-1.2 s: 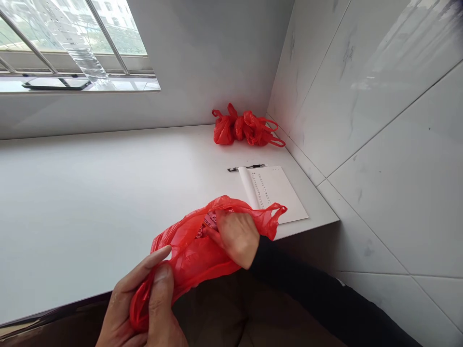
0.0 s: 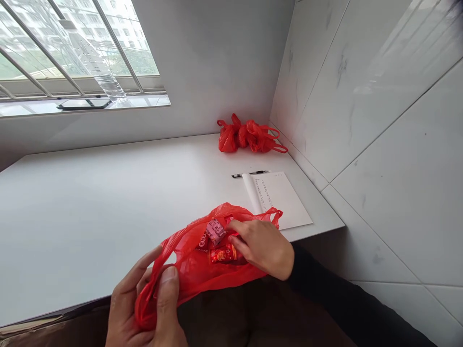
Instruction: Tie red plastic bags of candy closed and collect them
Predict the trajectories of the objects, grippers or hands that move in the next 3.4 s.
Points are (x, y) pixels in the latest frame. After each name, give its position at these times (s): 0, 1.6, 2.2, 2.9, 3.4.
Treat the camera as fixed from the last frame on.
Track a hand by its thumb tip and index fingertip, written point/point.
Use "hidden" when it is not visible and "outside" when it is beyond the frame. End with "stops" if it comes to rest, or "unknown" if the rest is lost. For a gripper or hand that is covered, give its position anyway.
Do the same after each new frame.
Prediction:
red plastic bag of candy: (211, 253) (229, 241) (224, 248) stops
left hand: (176, 260)/(155, 253) (197, 238)/(189, 223) (185, 255)/(183, 258) (176, 265)/(181, 258) (178, 269)/(180, 260)

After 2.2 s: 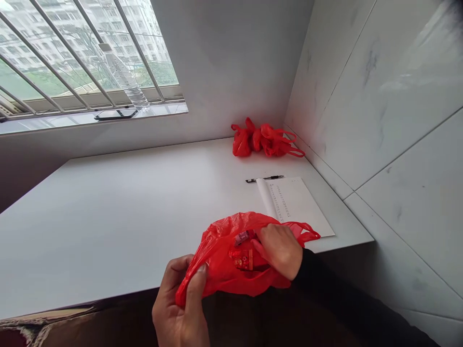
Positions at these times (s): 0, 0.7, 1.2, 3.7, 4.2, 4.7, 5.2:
left hand: (204, 261)/(201, 263) (196, 271)/(201, 264) (199, 276)/(199, 266) (197, 280)/(176, 263) (195, 277)/(166, 257) (202, 285)/(174, 261) (201, 284)/(173, 261)
right hand: (257, 237)/(262, 244) (266, 242)/(260, 241) (269, 244)/(265, 239) (258, 243)/(257, 238) (243, 244)/(236, 239) (271, 248)/(265, 239) (272, 242)/(271, 245)

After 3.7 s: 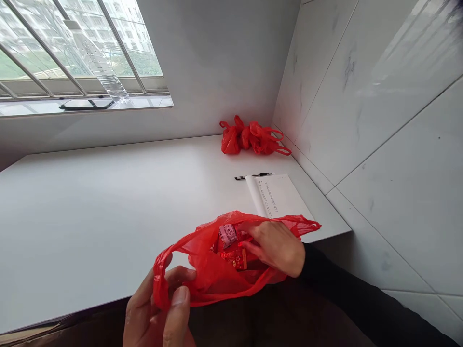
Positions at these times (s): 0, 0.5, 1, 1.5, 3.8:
red plastic bag of candy: (230, 257) (223, 258) (231, 259) (231, 257) (226, 343)
left hand: (184, 282)/(160, 266) (181, 279)/(148, 261) (189, 286)/(158, 264) (188, 286)/(157, 264) (231, 311)/(236, 317)
right hand: (248, 240)/(246, 236) (233, 242)/(225, 238) (260, 245)/(255, 236) (261, 239)/(260, 241) (232, 303)/(237, 308)

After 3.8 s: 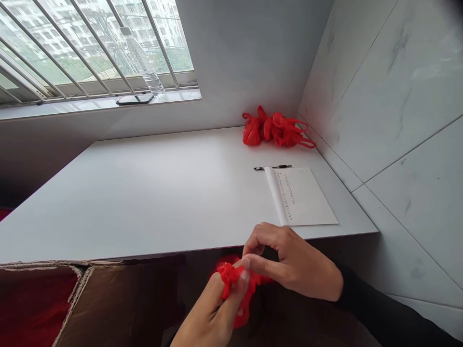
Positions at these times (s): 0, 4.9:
right hand: (244, 261)/(248, 266) (230, 178)/(230, 180)

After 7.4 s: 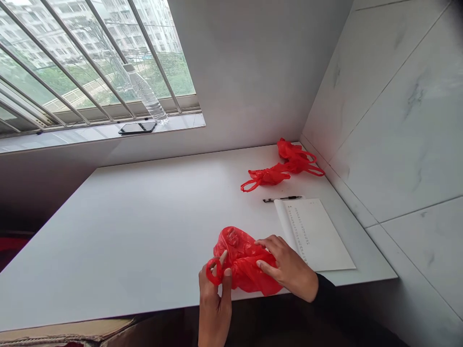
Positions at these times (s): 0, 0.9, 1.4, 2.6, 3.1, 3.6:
knotted red plastic bag of candy: (243, 260) (246, 268) (244, 269) (235, 275) (237, 273) (238, 265)
left hand: (229, 272)/(225, 252) (230, 274)/(231, 266) (219, 267)/(215, 255) (228, 277)/(231, 261) (234, 271)/(221, 251) (229, 270)/(232, 270)
right hand: (259, 261)/(254, 248) (263, 253)/(258, 257) (264, 255)/(256, 250) (271, 251)/(262, 228) (262, 253)/(255, 253) (268, 246)/(263, 247)

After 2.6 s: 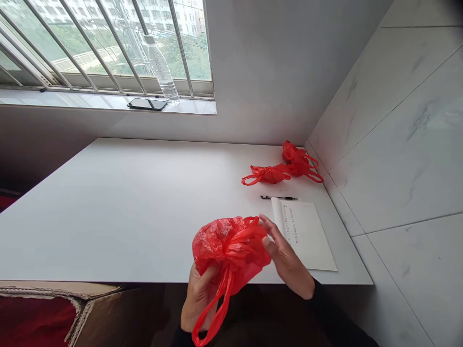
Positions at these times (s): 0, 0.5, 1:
left hand: (219, 256)/(223, 244) (224, 253)/(214, 235) (219, 253)/(221, 253)
right hand: (264, 238)/(257, 218) (254, 241)/(246, 241) (259, 237)/(254, 236)

